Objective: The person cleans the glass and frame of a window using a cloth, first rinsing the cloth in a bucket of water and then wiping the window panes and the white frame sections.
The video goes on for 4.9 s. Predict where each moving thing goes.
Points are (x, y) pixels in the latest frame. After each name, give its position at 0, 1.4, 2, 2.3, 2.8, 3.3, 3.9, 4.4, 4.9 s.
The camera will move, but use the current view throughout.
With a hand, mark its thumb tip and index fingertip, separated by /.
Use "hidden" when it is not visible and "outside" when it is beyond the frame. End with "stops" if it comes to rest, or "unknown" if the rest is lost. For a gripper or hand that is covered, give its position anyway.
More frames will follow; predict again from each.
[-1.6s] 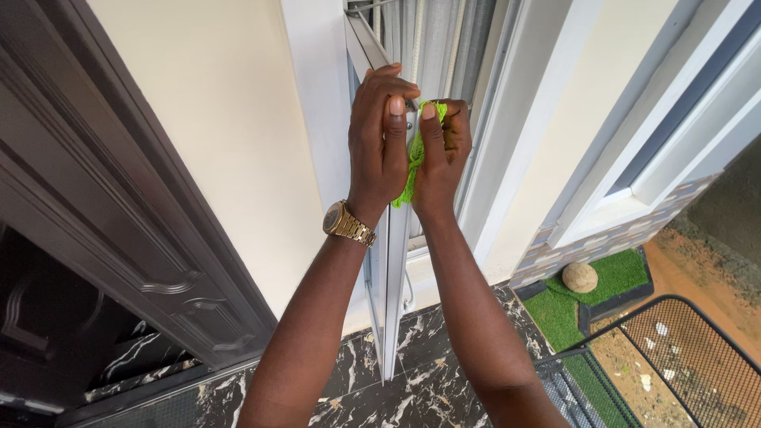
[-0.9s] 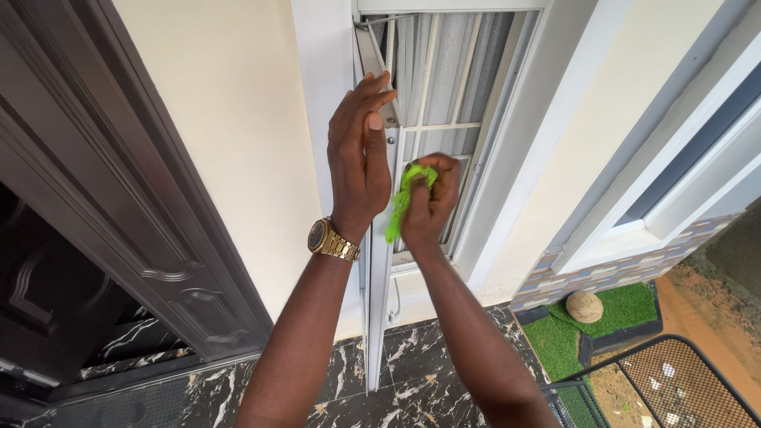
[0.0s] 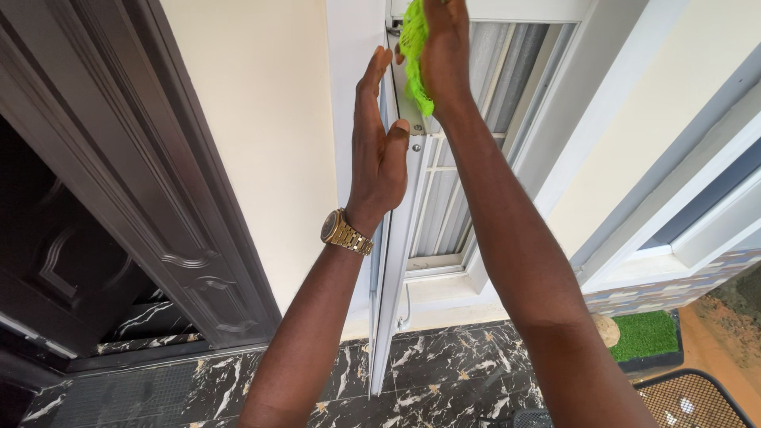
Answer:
bright green cloth: (414, 53) (418, 121) (415, 99) (410, 92) (410, 104) (415, 122) (427, 127) (399, 79) (402, 80)
left hand: (398, 131)/(377, 61) (404, 126)/(421, 72) (402, 136)/(427, 70) (402, 135)/(424, 67) (399, 130)/(418, 64) (399, 127)/(422, 62) (410, 118)/(429, 71) (407, 123)/(427, 74) (407, 127)/(429, 94)
right hand: outside/(422, 7) (445, 111)/(405, 120) (428, 81)/(408, 89) (423, 76)/(409, 88) (426, 84)/(404, 99) (431, 112)/(407, 123) (435, 109)/(408, 111) (424, 80)/(408, 92) (421, 85)/(404, 88)

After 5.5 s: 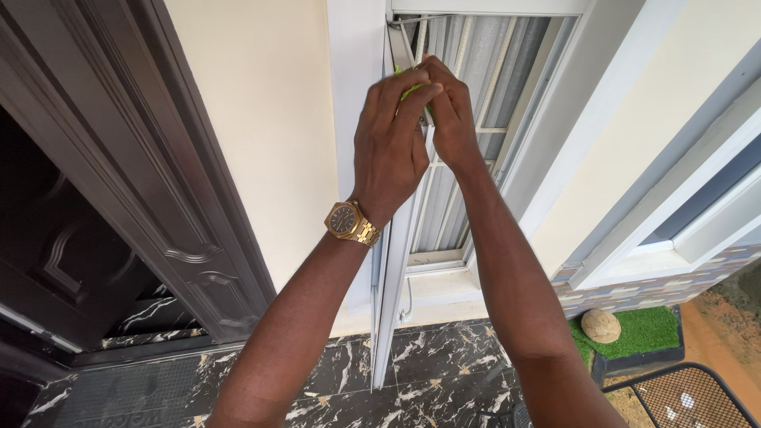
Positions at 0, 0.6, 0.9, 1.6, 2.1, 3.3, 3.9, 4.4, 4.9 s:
bright green cloth: (410, 90) (427, 121) (428, 119) (405, 68) (406, 68) (424, 117) (431, 111) (421, 104) (398, 59)
left hand: (409, 121)/(432, 86) (408, 120)/(429, 70) (410, 120)/(434, 75) (410, 122)/(433, 80) (413, 121)/(434, 83) (411, 111)/(383, 53) (408, 107)/(408, 59) (406, 107)/(410, 58) (408, 106)/(416, 71)
right hand: (430, 85)/(413, 97) (436, 103)/(414, 114) (439, 97)/(415, 108) (426, 75)/(416, 89) (421, 58)/(409, 70) (435, 109)/(412, 111) (411, 109)/(404, 112) (414, 87)/(403, 92) (414, 60)/(404, 74)

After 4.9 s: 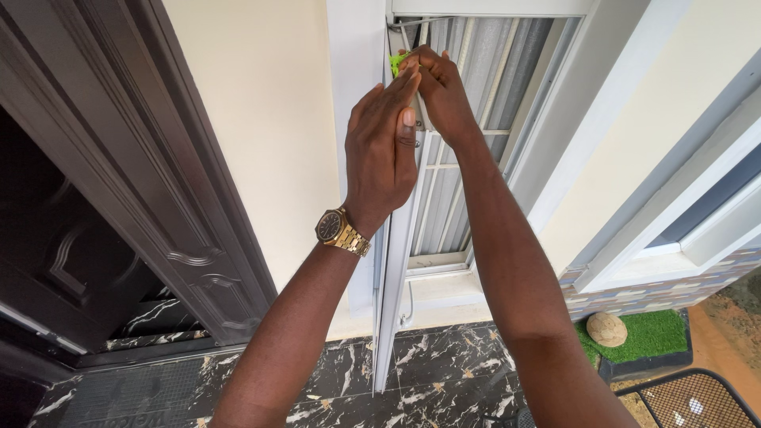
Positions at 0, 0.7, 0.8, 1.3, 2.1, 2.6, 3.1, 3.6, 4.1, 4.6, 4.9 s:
bright green cloth: (398, 64) (402, 67) (402, 69) (418, 115) (414, 96) (401, 66) (399, 63) (409, 77) (420, 97) (417, 98) (413, 81)
white-framed glass window sash: (394, 241) (393, 243) (393, 243) (393, 244) (396, 239) (397, 238) (401, 238) (405, 236) (410, 234) stops
left hand: (407, 111)/(416, 77) (407, 111)/(421, 90) (406, 110)/(421, 90) (401, 112)/(406, 70) (403, 112)/(412, 80) (403, 110)/(416, 88) (408, 106)/(415, 104) (408, 106)/(413, 97) (403, 107)/(404, 85) (398, 111)/(410, 85) (398, 114)/(411, 83)
right hand: (414, 66)/(404, 79) (416, 74)/(407, 84) (416, 79)/(406, 89) (423, 103)/(409, 115) (418, 78)/(409, 92) (415, 65)/(404, 72) (417, 63)/(399, 63) (426, 90)/(408, 85) (431, 110)/(423, 117) (426, 110)/(423, 114) (421, 93)/(420, 96)

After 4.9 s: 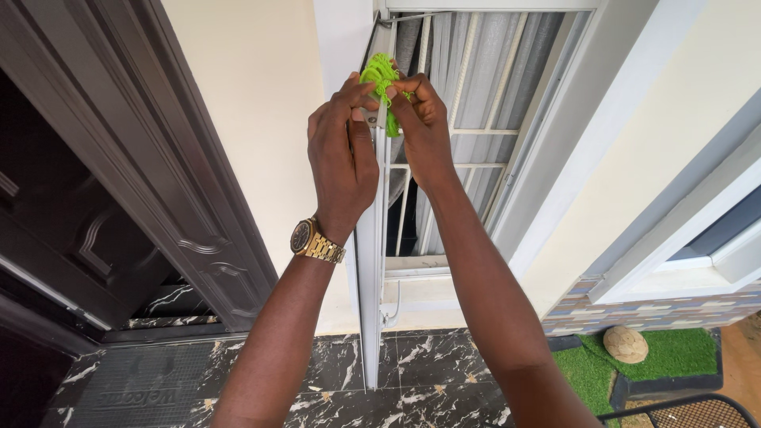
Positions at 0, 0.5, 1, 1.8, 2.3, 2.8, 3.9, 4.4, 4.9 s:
bright green cloth: (382, 81) (384, 70) (381, 90) (380, 95) (378, 102) (378, 99) (380, 99) (385, 96) (394, 175)
right hand: (391, 94)/(389, 96) (393, 78)/(390, 84) (388, 102)/(390, 107) (386, 105)/(386, 110) (383, 114)/(385, 116) (384, 111)/(384, 111) (385, 109)/(383, 106) (390, 103)/(390, 101) (386, 162)/(380, 165)

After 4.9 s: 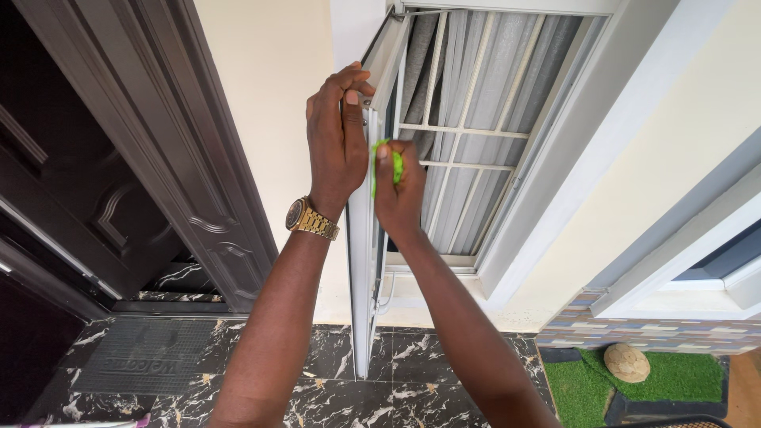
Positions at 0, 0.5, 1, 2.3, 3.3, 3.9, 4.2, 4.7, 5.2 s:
bright green cloth: (390, 164) (381, 230) (375, 258) (384, 170) (372, 246) (370, 266) (370, 255) (371, 203) (371, 146)
white-framed glass window sash: (370, 224) (376, 207) (380, 206) (340, 224) (330, 220) (335, 220) (341, 216) (357, 187) (372, 204)
left hand: (349, 94)/(364, 74) (348, 92)/(364, 74) (349, 94)/(363, 74) (344, 97)/(359, 82) (339, 96)/(354, 80) (342, 97)/(357, 80) (339, 93)/(356, 81) (361, 99)/(352, 77) (376, 102)/(355, 86)
right hand: (383, 150)/(378, 154) (374, 220)/(371, 223) (372, 257)/(372, 258) (373, 150)/(371, 159) (361, 237)/(369, 247) (360, 263)/(367, 268) (360, 250)/(366, 256) (360, 202)/(364, 209) (373, 134)/(365, 146)

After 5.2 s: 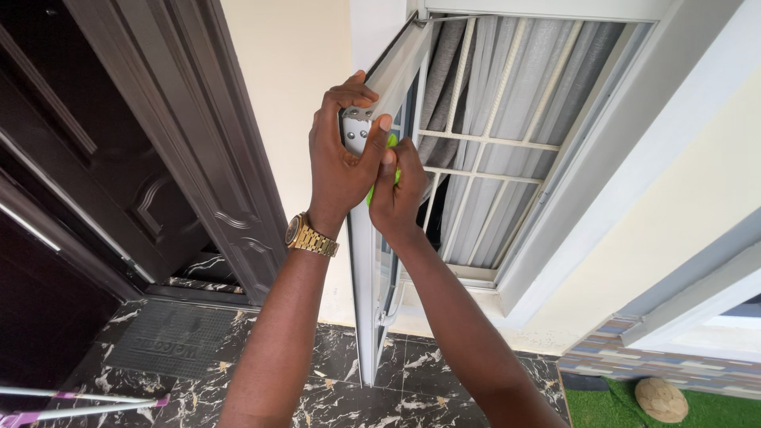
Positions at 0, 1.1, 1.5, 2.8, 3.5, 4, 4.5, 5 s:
bright green cloth: (385, 164) (375, 246) (374, 270) (373, 174) (372, 193) (371, 253) (372, 272) (371, 257)
white-framed glass window sash: (380, 226) (402, 195) (410, 194) (414, 196) (395, 199) (386, 198) (385, 199) (396, 194)
left hand: (391, 121)/(370, 104) (384, 123)/(362, 107) (379, 124)/(357, 110) (379, 127)/(355, 110) (375, 126)/(351, 110) stops
right hand: (387, 153)/(380, 164) (384, 223)/(376, 244) (382, 245)/(375, 265) (385, 143)/(373, 165) (381, 164)/(370, 183) (381, 231)/(374, 246) (380, 257)/(373, 274) (375, 244)/(370, 251)

